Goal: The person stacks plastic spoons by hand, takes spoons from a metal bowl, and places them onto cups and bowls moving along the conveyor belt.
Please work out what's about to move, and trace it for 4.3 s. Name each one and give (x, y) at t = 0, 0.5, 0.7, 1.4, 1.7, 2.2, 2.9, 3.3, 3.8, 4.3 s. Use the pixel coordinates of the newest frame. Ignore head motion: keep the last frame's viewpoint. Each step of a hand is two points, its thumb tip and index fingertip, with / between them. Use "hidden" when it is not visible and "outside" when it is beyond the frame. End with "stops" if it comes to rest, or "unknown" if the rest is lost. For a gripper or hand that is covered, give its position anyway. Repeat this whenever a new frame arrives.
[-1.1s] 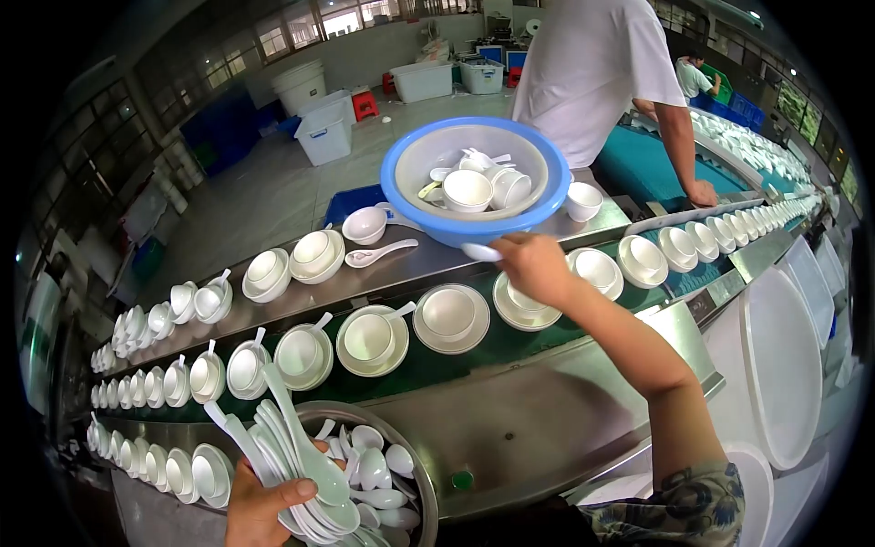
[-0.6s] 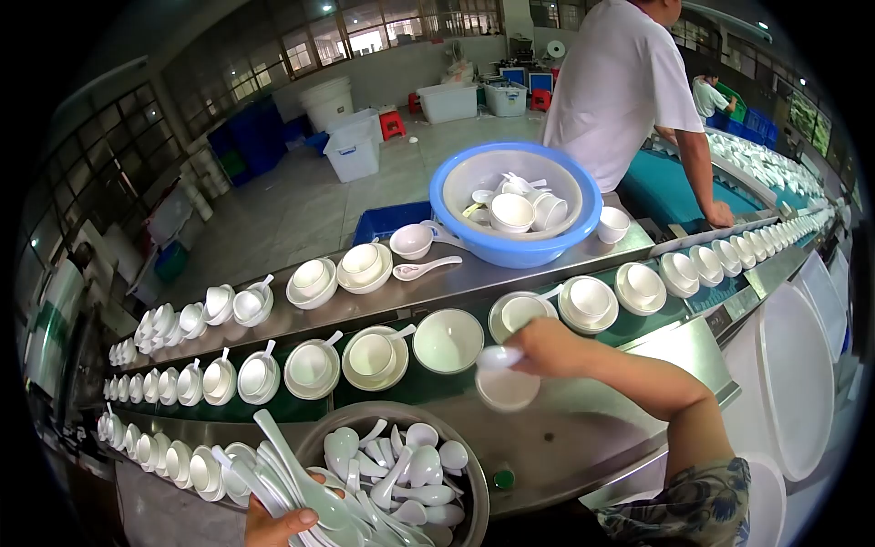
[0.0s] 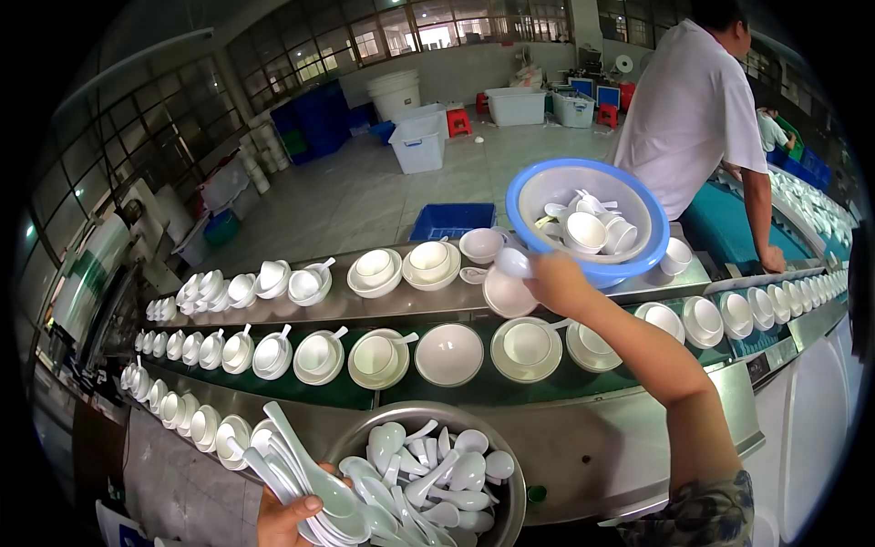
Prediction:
bunch of white plastic spoons: (309, 490) (277, 509) (277, 517) (256, 491) (247, 493) (230, 477) (245, 393) (261, 386) (303, 352) (343, 355)
white cup with handle: (510, 290) (496, 270) stops
small white cup: (428, 260) (428, 260) (421, 262) (249, 359) stops
white plastic spoon: (515, 264) (429, 258) (413, 262) (344, 300) (306, 330) hidden hidden hidden hidden hidden
white plastic spoon: hidden hidden hidden hidden hidden hidden (345, 302) (378, 321) hidden hidden
white plastic spoon: hidden hidden hidden hidden hidden hidden hidden hidden (322, 359) (452, 291)
left hand: (312, 503)/(308, 462) (288, 521)/(279, 483) (281, 525)/(275, 495) (260, 500)/(262, 471) (252, 507)/(252, 476) (230, 486)/(235, 458) (246, 384)/(248, 364) (262, 379)/(267, 363) (308, 349)/(317, 327) (358, 347)/(363, 329)
right hand: (529, 284)/(534, 278) (450, 253)/(447, 247) (424, 269)/(426, 261) (351, 319)/(352, 296) (315, 325)/(317, 323) (289, 337)/(290, 332) (343, 291)/(347, 283) (375, 321)/(379, 315) (321, 374)/(332, 352) (448, 294)/(452, 282)

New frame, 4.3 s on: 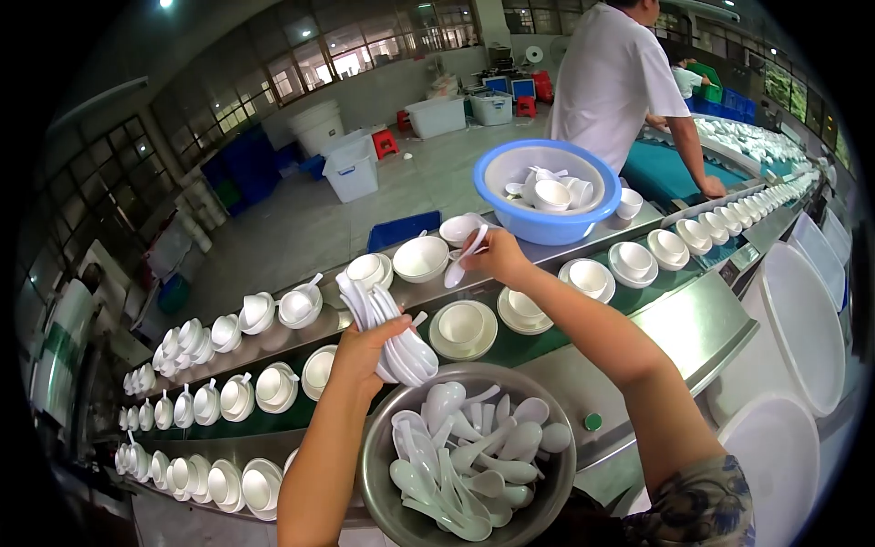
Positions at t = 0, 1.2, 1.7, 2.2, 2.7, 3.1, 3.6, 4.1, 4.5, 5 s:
bunch of white plastic spoons: (390, 335) (475, 321) (447, 335) (498, 322) (511, 315) (530, 310) (544, 298) (568, 286) (554, 289) (429, 365)
white plastic spoon: hidden (515, 310) (521, 274) (548, 271) stops
white plastic spoon: hidden hidden hidden (525, 326) (579, 246) (575, 254) (583, 256) (591, 258) stops
white plastic spoon: hidden hidden hidden hidden hidden hidden hidden (600, 261) (625, 228) (628, 235)
left hand: (407, 319)/(401, 307) (497, 317)/(485, 302) (455, 305)/(451, 308) (521, 307)/(513, 295) (525, 297)/(516, 291) (544, 292)/(532, 281) (557, 283)/(545, 274) (579, 274)/(568, 267) (566, 271)/(551, 264) (438, 343)/(422, 334)
right hand: (460, 266)/(460, 255) (511, 266)/(508, 256) (526, 251)/(526, 248) (514, 289)/(509, 282) (596, 222)/(595, 219) (594, 242)/(591, 234) (599, 242)/(597, 231) (609, 249)/(610, 244) (633, 223)/(633, 219) (633, 231)/(631, 226)

